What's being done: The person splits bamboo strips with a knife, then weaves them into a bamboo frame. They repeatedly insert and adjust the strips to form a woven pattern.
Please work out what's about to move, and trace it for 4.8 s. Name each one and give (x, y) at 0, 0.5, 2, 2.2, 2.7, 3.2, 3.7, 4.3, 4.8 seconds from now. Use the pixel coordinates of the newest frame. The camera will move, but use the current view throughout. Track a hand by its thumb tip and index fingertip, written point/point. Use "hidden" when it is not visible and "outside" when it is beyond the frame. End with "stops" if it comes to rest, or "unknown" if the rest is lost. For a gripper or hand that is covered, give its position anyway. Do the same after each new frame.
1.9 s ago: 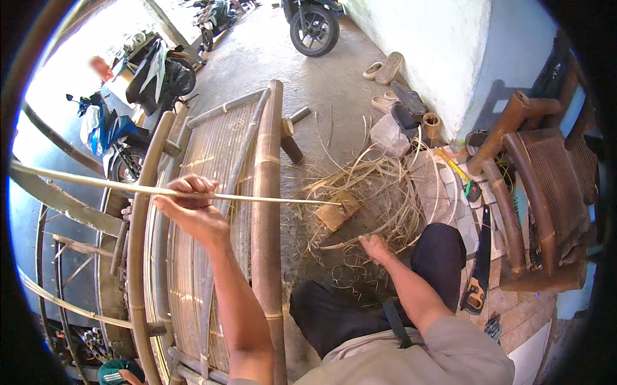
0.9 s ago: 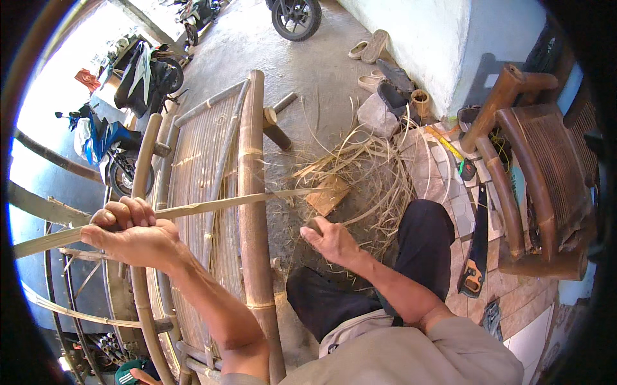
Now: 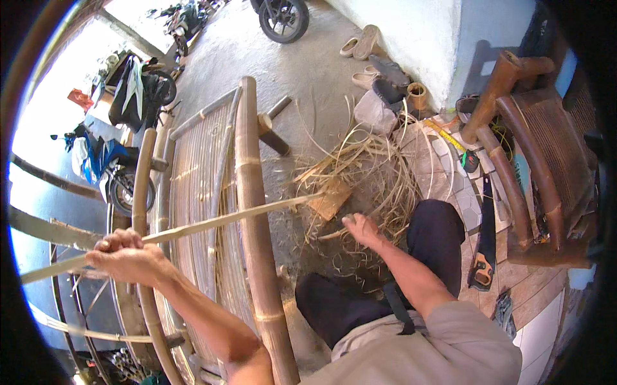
thin bamboo strip: (193, 228) (183, 232) (212, 277) (231, 238) (186, 263) (182, 258) (172, 254) (178, 286) (181, 285)
left hand: (86, 260)/(109, 248) (89, 261)/(113, 246) (186, 359)/(187, 364) (204, 348)/(183, 357) (221, 362)/(222, 366) (213, 360)/(209, 364) (192, 351)/(189, 354) (190, 327)/(190, 333) (194, 320)/(195, 327)
right hand: (341, 218)/(351, 219) (354, 221)/(363, 215) (273, 156)/(268, 162) (242, 147)/(241, 153) (177, 200)/(180, 206) (178, 205)/(181, 212) (173, 190)/(172, 197) (174, 238)/(163, 236) (170, 232)/(158, 232)

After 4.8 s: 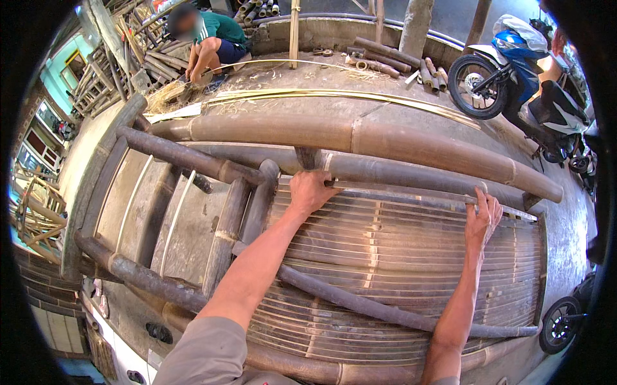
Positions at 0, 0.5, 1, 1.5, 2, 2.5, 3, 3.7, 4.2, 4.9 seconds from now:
thin bamboo strip: (400, 195) (406, 196) (411, 190) (413, 198) (456, 208) (461, 213) (468, 213) (462, 219) (417, 226) (414, 226)
left hand: (340, 189)/(326, 182) (353, 194)/(336, 179) (356, 193)/(341, 177) (348, 189)/(333, 190) (333, 188)/(321, 190) (318, 189)/(306, 190) (329, 191)/(327, 183) (416, 215)/(408, 202) (424, 217)/(415, 203) (425, 216)/(416, 201)
right hand: (471, 206)/(478, 189) (475, 197)/(489, 186) (478, 184)/(482, 186) (471, 206)/(475, 206) (510, 213)/(513, 216) (516, 218)/(516, 219) (533, 227)/(531, 223) (535, 233)/(536, 230) stops

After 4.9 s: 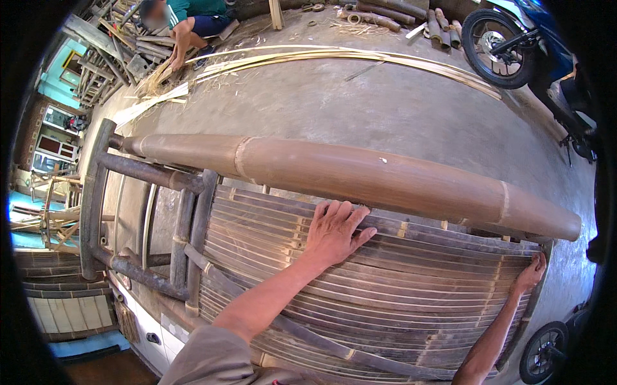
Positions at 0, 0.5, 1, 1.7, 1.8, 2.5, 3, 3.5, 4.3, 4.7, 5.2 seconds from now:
thin bamboo strip: (381, 225) (398, 205) (396, 213) (415, 224) (414, 223) (406, 212) (405, 210) (408, 218) (411, 171) (403, 142) (403, 142)
dark bamboo slat: (333, 347) (333, 347) (333, 347) (333, 347) (333, 347) (333, 347) (333, 347) (333, 347) (333, 347) (383, 323) (395, 353)
left hand: (372, 231)/(364, 211) (376, 229)/(367, 208) (376, 228)/(365, 211) (369, 227)/(360, 209) (368, 227)/(360, 208) (364, 223)/(354, 204) (365, 222)/(354, 205) (366, 224)/(356, 205) (356, 210)/(349, 188) (335, 324)/(337, 305) (328, 350)/(324, 335)
right hand: (539, 258)/(542, 254) (539, 249)/(544, 245) (526, 248)/(535, 243) (529, 258)/(534, 252) (531, 259)/(535, 254) (534, 266)/(537, 259) (534, 265)/(536, 258) (534, 264)/(537, 257) (420, 342)/(427, 331) (399, 365)/(402, 353) (424, 373)/(424, 361)

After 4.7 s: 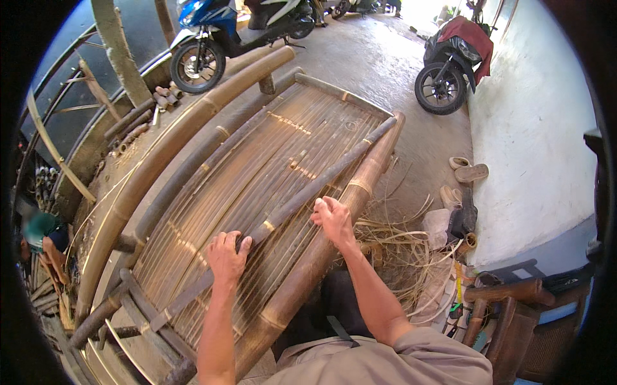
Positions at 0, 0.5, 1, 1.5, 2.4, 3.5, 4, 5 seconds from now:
dark bamboo slat: (284, 214) (304, 203) (479, 82) (355, 136) (204, 190) (265, 218) (225, 154) (318, 174)
left hand: (251, 241)/(237, 234) (269, 252)/(257, 252) (382, 262)/(377, 248) (127, 60)/(169, 52) (87, 70)/(102, 62) (111, 1)/(110, 21) outside unknown
right hand: (319, 200)/(318, 201) (339, 178)/(333, 181) (494, 108)/(470, 112) (373, 212)/(364, 200) (258, 228)/(263, 221) (278, 227)/(283, 221) outside/(164, 18) outside

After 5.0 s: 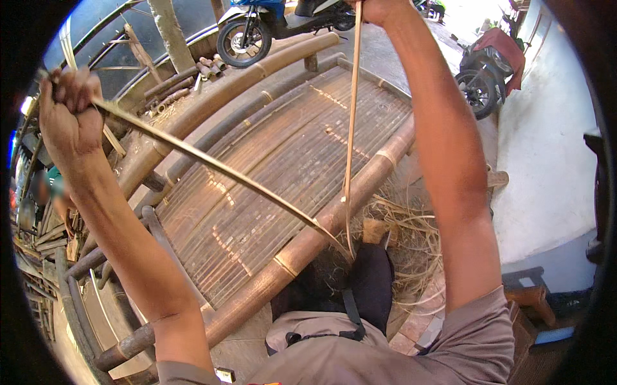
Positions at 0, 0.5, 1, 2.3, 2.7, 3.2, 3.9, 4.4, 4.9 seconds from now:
long knife with wooden handle: hidden hidden hidden hidden hidden hidden (376, 248) (372, 259) (394, 269)
dark bamboo slat: (353, 116) (272, 116) (380, 128) (426, 174) (488, 191) (526, 206) (408, 160) (328, 112) (318, 130)
pale split bamboo strip: (202, 159) (254, 114) (341, 109) (204, 228) (281, 147) (402, 204) stops
left hand: (59, 55)/(63, 62) outside (336, 18)/(354, 33) (166, 225)/(205, 229) (292, 140)/(316, 169) (499, 184)/(489, 146) (413, 93)/(411, 114) (314, 77)/(331, 85) (267, 51)/(289, 72)
right hand: outside (277, 8)/(279, 15) (379, 151)/(374, 167) (447, 131)/(423, 143) (543, 157)/(510, 167) (565, 191)/(543, 179) (379, 263)/(378, 268) (360, 285)/(371, 283) (391, 295)/(396, 293)

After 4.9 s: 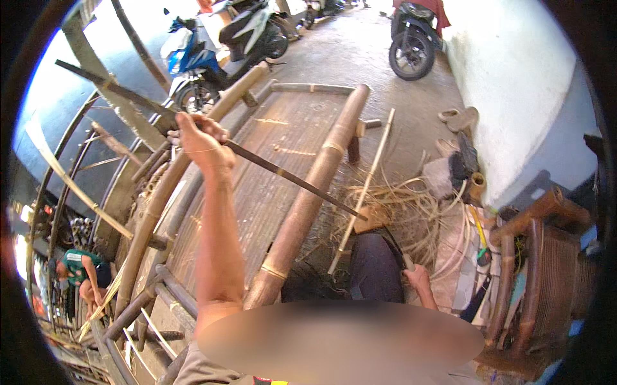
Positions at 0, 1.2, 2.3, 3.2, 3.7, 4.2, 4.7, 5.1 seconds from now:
long knife with wooden handle: (397, 246) (324, 210) (340, 227) (374, 236) (372, 233) (312, 161) (357, 203) (356, 211)
dark bamboo slat: (236, 149) (330, 169) (305, 159) (283, 157) (274, 143) (322, 142) (321, 143) (311, 150)
left hand: (177, 114)/(199, 120) (225, 116)/(265, 142) (203, 96)/(233, 126) (193, 79)/(206, 104) (184, 93)/(216, 90) (248, 79)/(270, 116) (246, 75)/(264, 114) (218, 83)/(245, 112)
right hand: (404, 272)/(410, 268) (333, 236)/(343, 230) (349, 229)/(355, 235) (373, 243)/(378, 248) (371, 245)/(371, 254) (330, 212)/(340, 208) (350, 215)/(355, 222) (354, 225)/(357, 234)

